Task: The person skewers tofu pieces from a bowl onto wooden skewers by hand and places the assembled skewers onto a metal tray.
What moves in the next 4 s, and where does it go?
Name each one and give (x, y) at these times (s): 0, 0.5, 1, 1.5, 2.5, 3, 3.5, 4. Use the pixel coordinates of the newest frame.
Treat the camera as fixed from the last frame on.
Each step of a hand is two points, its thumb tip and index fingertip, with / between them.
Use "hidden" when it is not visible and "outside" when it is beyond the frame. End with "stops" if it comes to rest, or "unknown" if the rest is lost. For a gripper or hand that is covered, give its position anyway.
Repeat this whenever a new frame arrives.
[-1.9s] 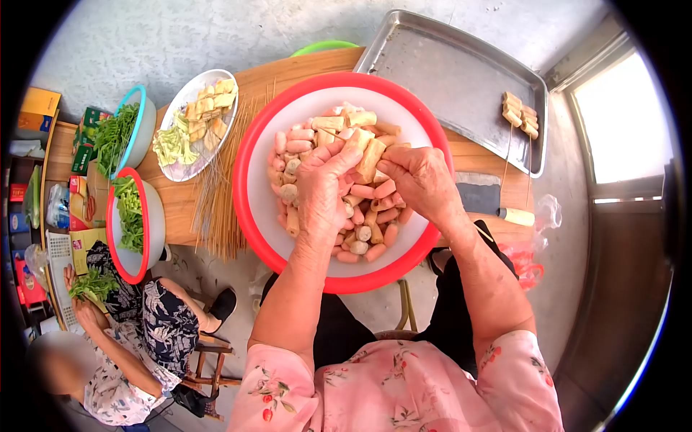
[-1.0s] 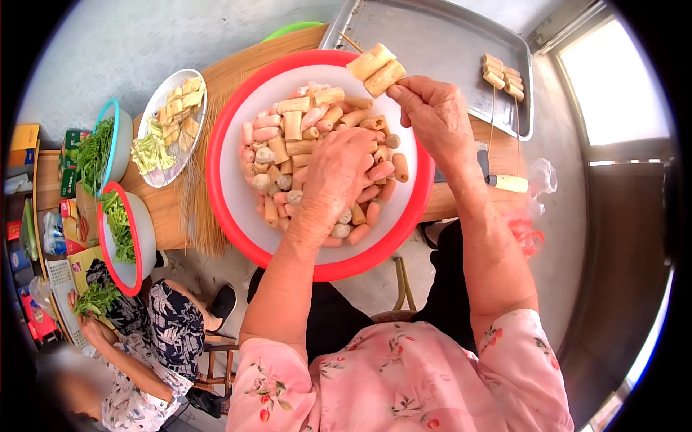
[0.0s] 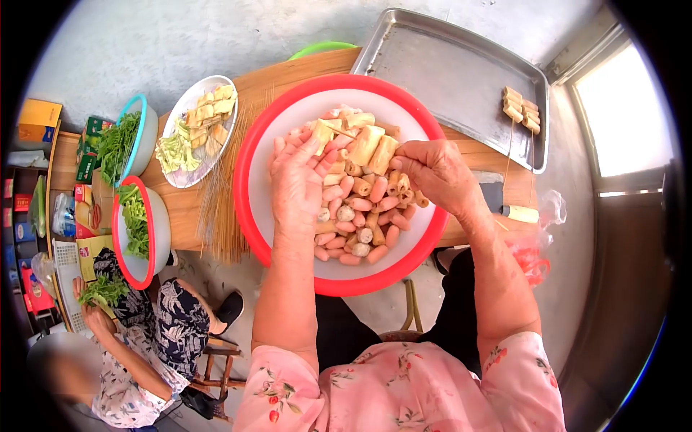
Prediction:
wooden skewer with tofu: (381, 154) (372, 160) (375, 160) (375, 159) (372, 164) (371, 162) (352, 159) (360, 162)
tofu piece: (365, 146) (357, 153) (360, 152) (360, 151) (357, 156) (356, 154) (336, 151) (344, 156)
tofu piece: (321, 136) (311, 132) (315, 131) (315, 131) (320, 137) (340, 144) (321, 142) (330, 148)
left hand: (312, 137)/(311, 131) (299, 134)/(302, 131) (304, 132)/(302, 132) (304, 132)/(302, 135) (311, 140)/(302, 136) (332, 139)/(336, 133) (310, 137)/(312, 130) (321, 139)/(327, 134)
right hand: (396, 157)/(402, 164) (388, 169)/(394, 171) (392, 170)/(395, 172) (392, 169)/(395, 171) (389, 172)/(396, 178) (386, 168)/(389, 170) (381, 172)/(384, 169) (377, 168)/(380, 169)

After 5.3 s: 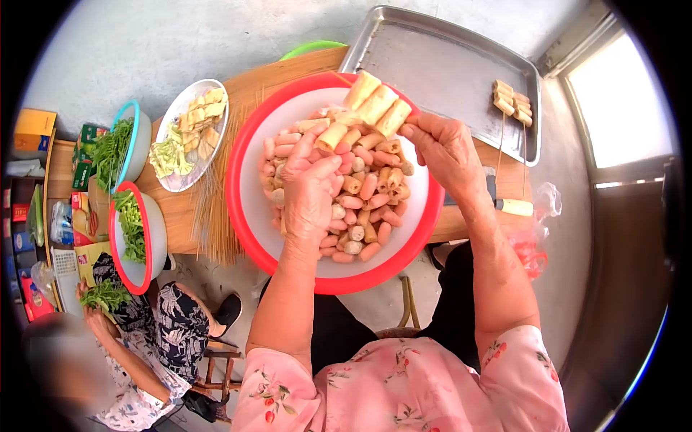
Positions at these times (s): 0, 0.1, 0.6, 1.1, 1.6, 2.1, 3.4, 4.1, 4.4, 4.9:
wooden skewer with tofu: (386, 112) (372, 130) (360, 157) (362, 157) (357, 161) (343, 156) (487, 95) stops
tofu piece: (376, 105) (360, 124) (343, 154) (347, 152) (343, 156) (327, 151) (489, 90) hidden hidden hidden
tofu piece: (361, 91) (343, 114) (325, 148) (329, 145) (327, 148) (311, 144) (490, 85) hidden hidden hidden
tofu piece: (331, 136) (311, 133) (285, 133) (289, 133) (299, 138) (297, 137) (490, 78) hidden hidden hidden
left hand: (338, 148)/(332, 127) (310, 138)/(311, 122) (271, 138)/(290, 134) (275, 137)/(290, 134) (288, 141)/(294, 131) (284, 140)/(293, 134) (303, 137)/(305, 132) (215, 162)/(222, 158) (184, 214)/(189, 209) (256, 262)/(261, 265)
right hand: (408, 129)/(407, 131) (394, 143)/(394, 146) (380, 168)/(387, 172) (383, 166)/(389, 170) (375, 173)/(380, 173) (371, 172)/(367, 173) (487, 134)/(480, 137) (496, 156)/(490, 153) (437, 174)/(440, 158) (400, 193)/(405, 176)

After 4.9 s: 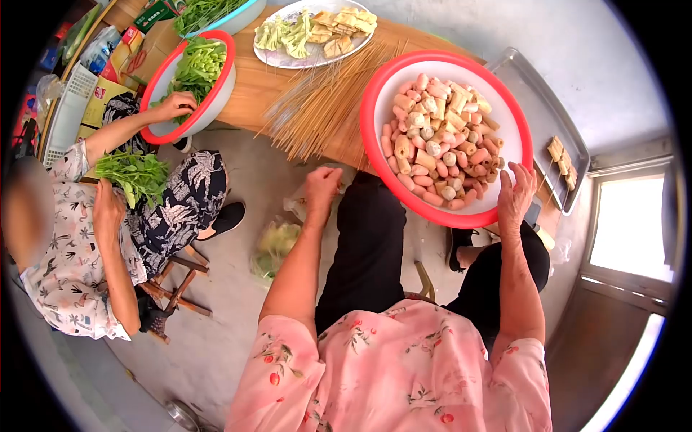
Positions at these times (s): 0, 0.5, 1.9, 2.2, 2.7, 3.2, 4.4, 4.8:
wooden skewer: hidden (360, 169) (530, 226) (528, 220) (511, 230) (509, 233) hidden (475, 239)
left hand: (339, 167)/(339, 174) (361, 166)/(357, 177) (424, 163)/(408, 147) (410, 146)/(402, 139) (461, 180)/(462, 161) (461, 185)/(465, 173) (457, 153)/(455, 158) (457, 151)/(455, 158)
right hand: (504, 174)/(512, 164) (503, 174)/(507, 169) (547, 210)/(539, 197) (534, 217)/(524, 206) (514, 222)/(504, 215) (513, 222)/(503, 215) unknown

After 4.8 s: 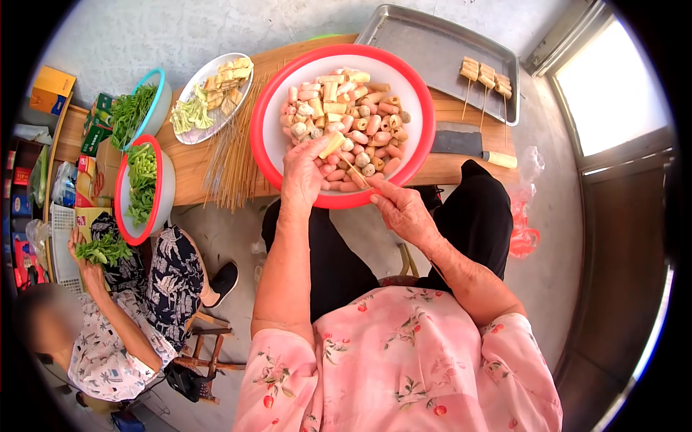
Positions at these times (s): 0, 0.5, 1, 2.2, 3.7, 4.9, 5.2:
wooden skewer: (384, 202) (386, 201) (384, 200) (411, 188) (383, 201) (377, 197) (374, 195)
tofu piece: (332, 145) (332, 144) (332, 143) (389, 141) (359, 174) (353, 172) (349, 167)
left hand: (323, 136)/(331, 142) (323, 136)/(332, 140) (324, 136)/(332, 141) (314, 143)/(311, 146) (322, 139)/(326, 142) (330, 141)/(336, 141) (335, 141)/(338, 146)
right hand: (372, 198)/(366, 177) (374, 196)/(368, 176) (372, 196)/(368, 179) (395, 166)/(393, 156) (374, 198)/(369, 186) (367, 190)/(363, 177) (364, 184)/(358, 174)

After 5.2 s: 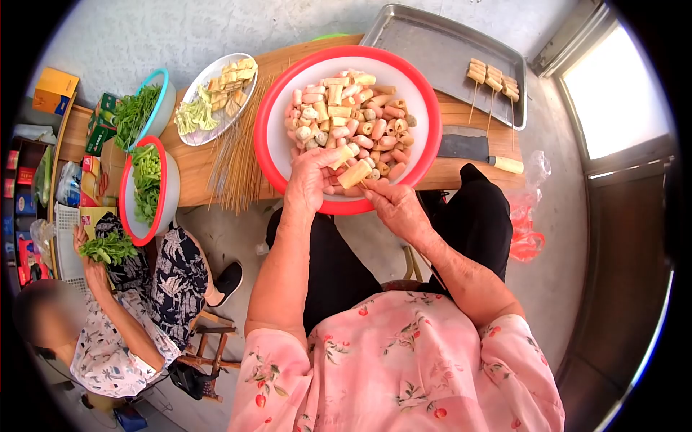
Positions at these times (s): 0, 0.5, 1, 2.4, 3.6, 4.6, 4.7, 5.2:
wooden skewer: (378, 202) (373, 201) (385, 197) (413, 193) (384, 204) stops
tofu piece: (354, 174) (346, 169) (360, 164) (390, 159) (364, 184) (358, 174) (358, 175) (362, 181)
tofu piece: (341, 157) (339, 156) (350, 150) (380, 144) (353, 173) (346, 161) (346, 162) (350, 169)
tofu piece: hidden hidden hidden (328, 155) (332, 149) (338, 150) (339, 150) (345, 156)
right hand: (368, 191)/(363, 180) (364, 192)/(356, 187) (367, 179)/(362, 181) (400, 175)/(394, 180) (374, 201)/(369, 198) (373, 197)/(366, 185) (375, 198)/(367, 185) (372, 197)/(369, 197)

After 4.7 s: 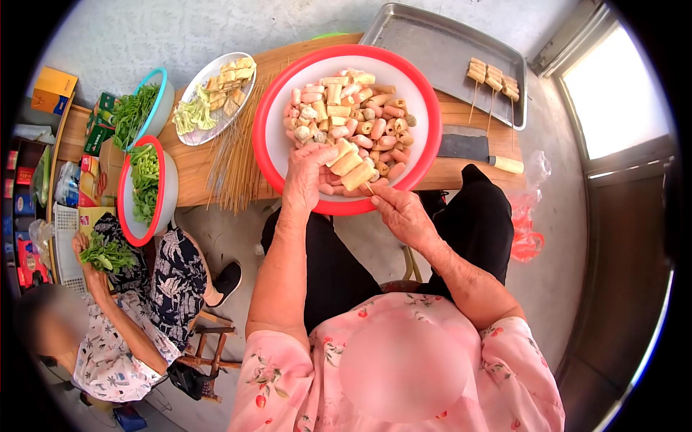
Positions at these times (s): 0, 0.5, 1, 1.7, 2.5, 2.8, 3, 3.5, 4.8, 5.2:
wooden skewer: (379, 201) (381, 203) (467, 162) (488, 161) (375, 241) (370, 236) (371, 235) (371, 234) (368, 227) (429, 186)
tofu piece: (358, 175) (362, 181) (466, 128) (489, 137) (363, 231) (358, 226) (361, 224) (360, 224) (347, 209) (412, 154)
tofu piece: (346, 162) (350, 169) (464, 110) (488, 121) (350, 217) (345, 213) (348, 211) (347, 212) (333, 197) (403, 138)
tofu piece: (338, 150) (344, 156) (463, 95) (488, 107) (337, 207) (332, 203) (335, 200) (334, 201) (321, 188) (396, 123)
tofu piece: hidden hidden hidden hidden (309, 176) (308, 175) (310, 176) (311, 175) (311, 176) (387, 108)
left hand: (333, 148)/(337, 151) (338, 152)/(342, 157) (351, 149)/(349, 152) (406, 138)/(405, 131) (301, 176)/(310, 172) (297, 174)/(309, 171) (299, 175)/(311, 172) (302, 176)/(312, 167) (305, 178)/(308, 170) (324, 161)/(323, 154)
right hand: (375, 198)/(367, 186) (372, 198)/(368, 197) (467, 146)/(452, 142) (490, 150)/(477, 147) (377, 249)/(368, 244) (372, 245)/(363, 242) (374, 243)/(366, 240) (374, 242)/(365, 243) (390, 265)/(390, 246) (451, 236)/(449, 230)

